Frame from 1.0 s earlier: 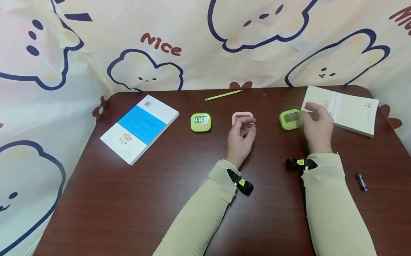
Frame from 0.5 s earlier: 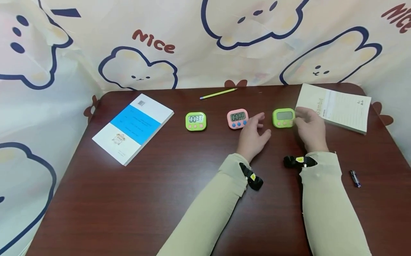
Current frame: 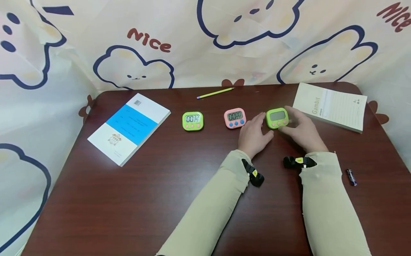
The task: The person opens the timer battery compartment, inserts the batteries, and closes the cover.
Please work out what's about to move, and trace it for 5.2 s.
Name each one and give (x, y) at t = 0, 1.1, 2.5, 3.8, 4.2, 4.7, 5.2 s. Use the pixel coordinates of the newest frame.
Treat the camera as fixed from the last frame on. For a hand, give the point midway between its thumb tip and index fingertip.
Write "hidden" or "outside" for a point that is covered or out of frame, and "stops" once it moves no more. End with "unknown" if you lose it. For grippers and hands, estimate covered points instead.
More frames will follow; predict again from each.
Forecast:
green digital timer: (277, 118) (276, 118) (236, 136) (246, 143) (249, 144) (242, 147) (237, 142)
left hand: (265, 121) (255, 130) (225, 138) (235, 145) (236, 147) (235, 147) (228, 140)
right hand: (278, 115) (277, 116) (237, 137) (239, 145) (239, 144) (236, 147) (240, 143)

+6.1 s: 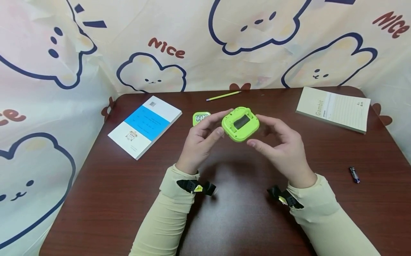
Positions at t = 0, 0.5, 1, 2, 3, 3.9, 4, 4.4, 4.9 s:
green digital timer: (240, 124) (245, 130) (245, 130) (246, 130) (243, 142) (246, 144) (245, 144) (246, 144) (251, 141)
green battery cover: hidden hidden hidden (245, 118) (241, 132) (244, 134) (244, 134) (242, 130) (251, 128)
left hand: (223, 119) (233, 128) (224, 123) (230, 125) (236, 129) (240, 131) (239, 132) (241, 131) (245, 140)
right hand: (248, 131) (246, 132) (249, 131) (247, 132) (245, 129) (247, 133) (247, 133) (248, 131) (259, 125)

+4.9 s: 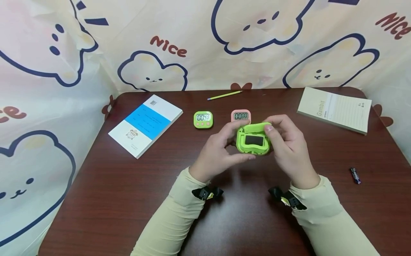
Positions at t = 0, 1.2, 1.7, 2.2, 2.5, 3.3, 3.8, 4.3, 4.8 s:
green digital timer: (253, 141) (239, 129) (236, 127) (235, 127) (236, 128) (236, 129) stops
green battery cover: (256, 128) (264, 131) (270, 144) stops
small dark battery: (355, 175) (355, 175) (355, 175) (355, 175) (355, 175) (355, 175) (355, 175) (355, 175) (346, 173)
left hand: (247, 140) (235, 130) (231, 128) (230, 129) (231, 130) (230, 128) (232, 130) stops
right hand: (261, 125) (271, 131) (275, 144) (277, 145) (277, 146) (303, 149) (336, 152) (355, 160) (348, 172)

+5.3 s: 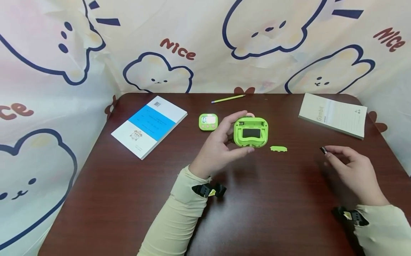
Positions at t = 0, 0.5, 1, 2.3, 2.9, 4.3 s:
green digital timer: (251, 132) (253, 134) (257, 137) (263, 142) (262, 140) (264, 144)
green battery cover: (279, 149) (279, 149) (279, 149) (279, 149) (279, 149) (283, 123)
small dark battery: (324, 151) (305, 137) (287, 125) (263, 133) (263, 132) (264, 136)
left hand: (247, 132) (250, 134) (253, 138) (259, 143) (257, 140) (259, 145)
right hand: (323, 152) (306, 136) (291, 126) (270, 133) (281, 131) (283, 122)

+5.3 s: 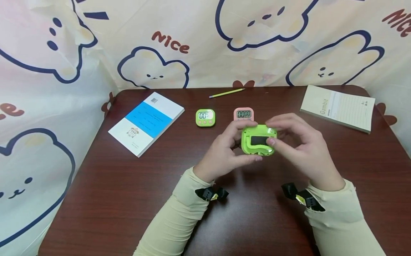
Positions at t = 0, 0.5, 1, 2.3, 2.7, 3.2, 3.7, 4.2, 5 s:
green digital timer: (259, 141) (254, 136) (254, 136) (261, 142) (263, 139) (254, 139) (256, 137) (256, 134) (257, 128)
left hand: (255, 142) (250, 136) (250, 138) (253, 139) (247, 137) (248, 138) (243, 139) (242, 137) (234, 133)
right hand: (262, 135) (256, 138) (256, 138) (255, 142) (258, 137) (254, 138) (257, 138) (260, 137) (272, 129)

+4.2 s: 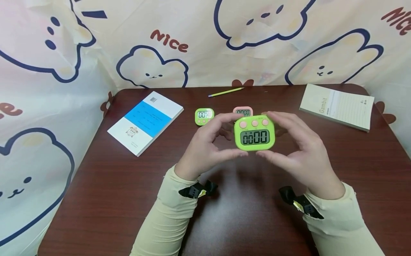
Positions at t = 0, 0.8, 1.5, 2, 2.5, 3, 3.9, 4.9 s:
green digital timer: (254, 133) (256, 126) (257, 135) (254, 128) (254, 130) (256, 129) (255, 127) (277, 127)
left hand: (241, 136) (233, 132) (246, 138) (240, 128) (243, 130) (245, 129) (246, 129) (266, 127)
right hand: (259, 136) (270, 128) (260, 137) (262, 135) (259, 133) (259, 130) (259, 129) (277, 128)

